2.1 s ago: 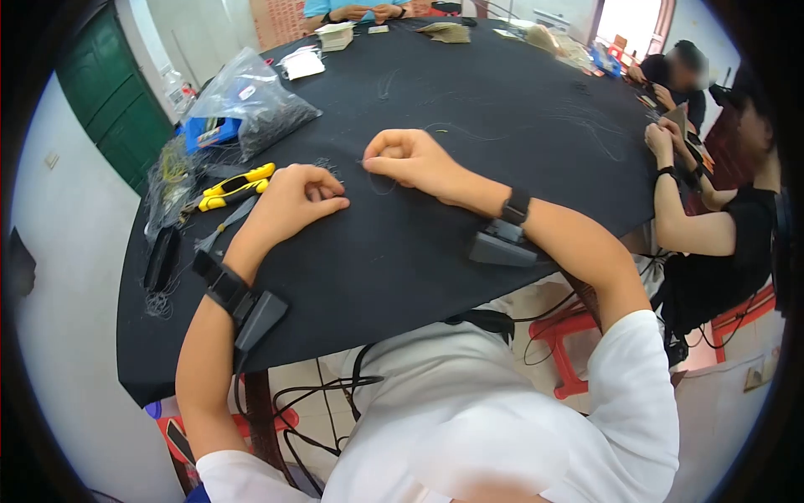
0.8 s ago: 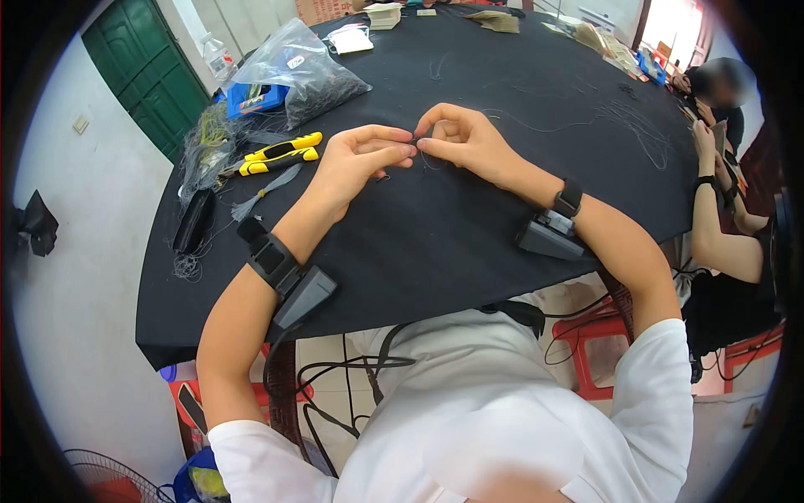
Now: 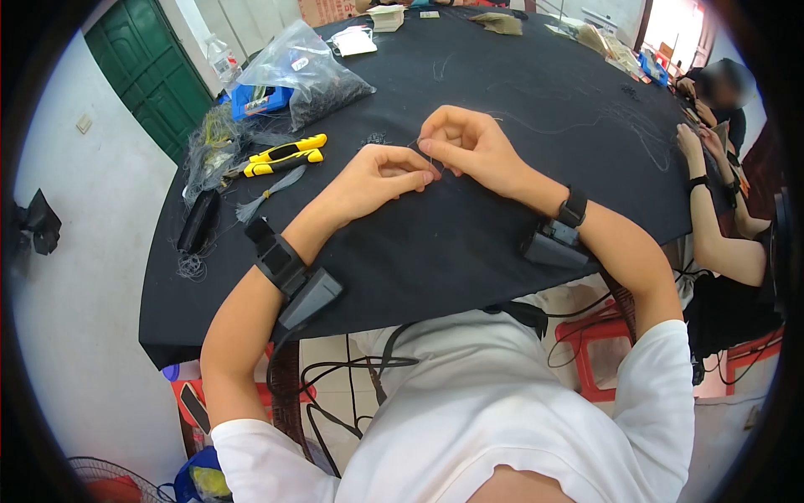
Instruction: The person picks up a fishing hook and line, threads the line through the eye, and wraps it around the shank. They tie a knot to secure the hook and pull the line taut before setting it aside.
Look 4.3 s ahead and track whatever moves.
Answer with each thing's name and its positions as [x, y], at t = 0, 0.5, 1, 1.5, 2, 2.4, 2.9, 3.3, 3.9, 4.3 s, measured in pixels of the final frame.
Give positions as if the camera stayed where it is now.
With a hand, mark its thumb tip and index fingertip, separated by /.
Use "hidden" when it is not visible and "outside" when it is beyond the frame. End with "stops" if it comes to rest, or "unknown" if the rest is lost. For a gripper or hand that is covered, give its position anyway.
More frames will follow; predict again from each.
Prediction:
thin grey fishing line: [433, 165] [429, 152] [424, 151] [414, 154] [419, 161] stops
left hand: [428, 182]/[434, 173] [414, 155]/[418, 149] [405, 145]/[410, 136] [399, 144]/[403, 138] [407, 148]/[408, 143] [409, 151]/[410, 141] [404, 141]/[411, 137] [407, 144]/[413, 140] [408, 149]/[410, 156] [412, 145]/[419, 152]
right hand: [425, 146]/[423, 146] [433, 128]/[433, 130] [432, 134]/[431, 132] [426, 138]/[426, 139] [429, 140]/[428, 141] [427, 142]/[426, 141] [426, 146]/[426, 145] [426, 145]/[425, 144] [428, 147]/[429, 145] [429, 156]/[428, 153]

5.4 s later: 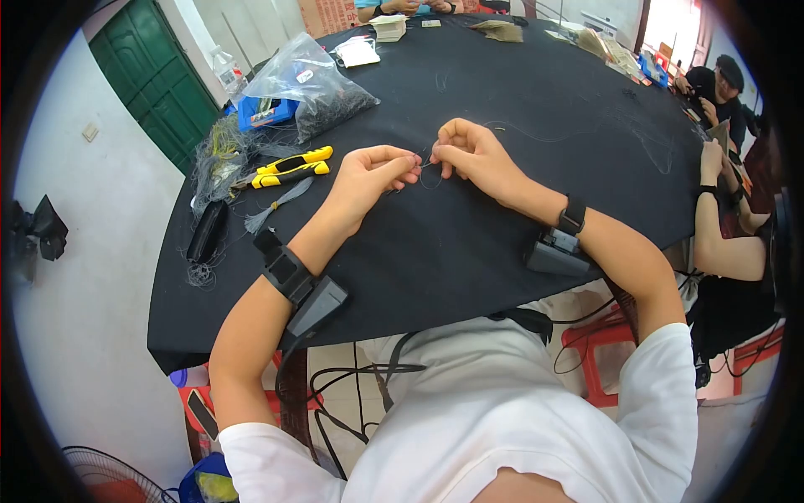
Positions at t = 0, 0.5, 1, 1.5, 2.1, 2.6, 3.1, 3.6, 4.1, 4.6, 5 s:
thin grey fishing line: [427, 170] [427, 170] [439, 161] [439, 162] [438, 171] [429, 178] [427, 182] [428, 187] [432, 190] [426, 173] [425, 167]
right hand: [437, 146]/[441, 147] [445, 141]/[441, 142] [476, 140]/[480, 140] [468, 132]/[475, 144] [440, 138]/[434, 153] [426, 161]/[415, 156] [428, 161]/[423, 160] [428, 167]/[425, 165] [429, 170]/[426, 168] [439, 148]/[434, 150] [440, 141]/[439, 148]

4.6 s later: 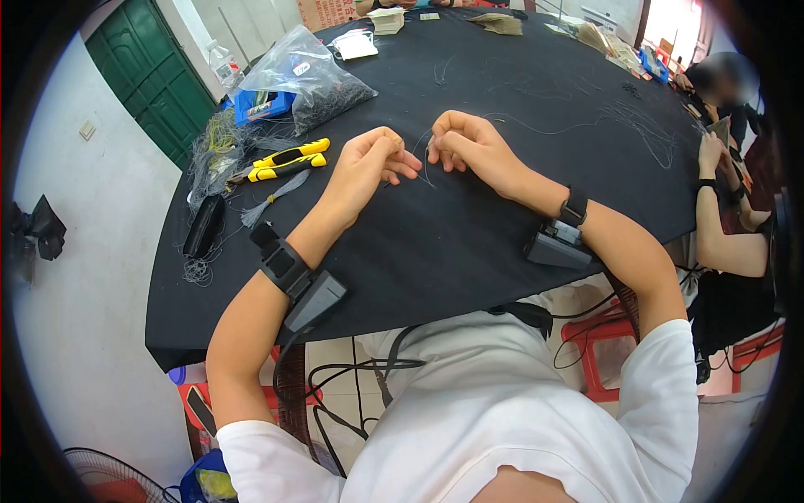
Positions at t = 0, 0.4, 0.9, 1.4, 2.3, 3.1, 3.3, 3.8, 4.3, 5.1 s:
thin grey fishing line: [425, 163] [423, 158] [421, 157] [420, 156] [422, 157] [418, 148] [414, 163] [414, 169] [414, 166] [420, 158]
left hand: [394, 139]/[407, 153] [413, 142]/[418, 150] [413, 152]/[415, 151] [408, 145]/[412, 144] [398, 131]/[413, 133] [402, 134]/[415, 134] [401, 137]/[414, 134] [403, 141]/[417, 140] stops

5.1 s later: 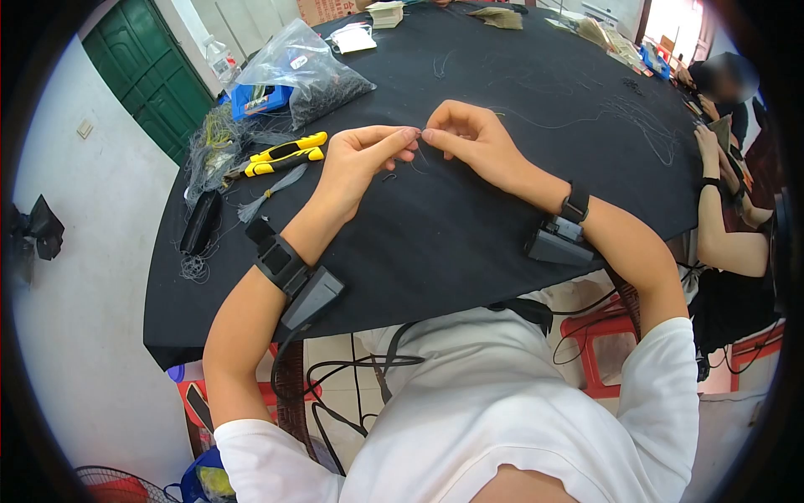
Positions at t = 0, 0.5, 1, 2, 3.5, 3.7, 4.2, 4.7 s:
thin grey fishing line: [420, 151] [418, 149] [417, 147] [415, 151] [431, 175] stops

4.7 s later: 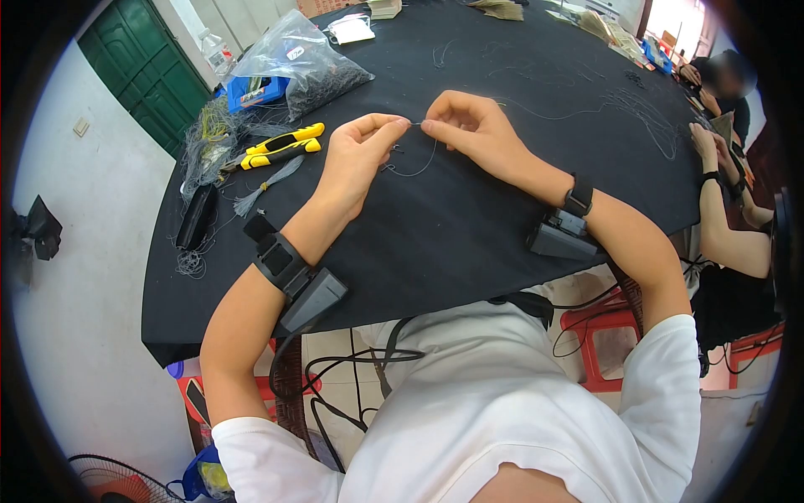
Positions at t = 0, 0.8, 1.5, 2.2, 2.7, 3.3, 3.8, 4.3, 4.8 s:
thin grey fishing line: [428, 162] [433, 121] [469, 117] [441, 170] [442, 168] [439, 161] stops
small metal fishing hook: [413, 123] [426, 115] [450, 165] [425, 126] stops
left hand: [405, 124]/[410, 125] [412, 113]/[426, 114] [443, 157]/[445, 160] [415, 125]/[422, 126] [420, 129]/[423, 126] [412, 122]/[417, 120] [408, 121]/[415, 117] [413, 121]/[419, 118] [415, 126]/[421, 118]
right hand: [427, 128]/[431, 129] [416, 169]/[413, 163] [504, 70]/[497, 60] [448, 122]/[417, 102] [447, 127]/[430, 108] [430, 127]/[431, 128] [431, 119]/[429, 118] [428, 127]/[428, 128] [429, 125]/[430, 127]

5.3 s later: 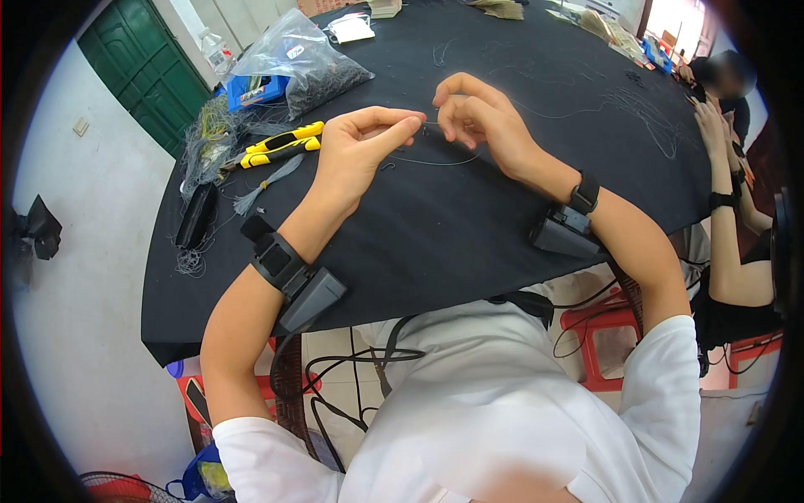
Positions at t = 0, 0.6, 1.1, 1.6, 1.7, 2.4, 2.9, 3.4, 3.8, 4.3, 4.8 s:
thin grey fishing line: [442, 163] [437, 157] [416, 138] [428, 144] [428, 144] [434, 142] [432, 145] [435, 181] [412, 131] stops
small metal fishing hook: [426, 124] [423, 124] [412, 122] [410, 120] [412, 121] [422, 127] [424, 122] [423, 119] [412, 110] [419, 111] [412, 109]
left hand: [414, 123]/[421, 117] [411, 119]/[416, 116] [406, 119]/[408, 119] [400, 119]/[404, 115] [402, 119]/[406, 115] [414, 123]/[416, 119] [414, 118]/[418, 112] [413, 115]/[419, 113] [401, 113]/[405, 109] [410, 109]/[414, 108] [405, 107]/[406, 104]
right hand: [456, 106]/[439, 104] [433, 129]/[431, 127] [423, 149]/[426, 150] [433, 121]/[435, 122] [434, 119]/[435, 117] [438, 108]/[437, 103] [438, 105]/[434, 105] [418, 144]/[423, 147] [419, 151]/[424, 152] [413, 156]/[418, 158] [427, 146]/[435, 150]

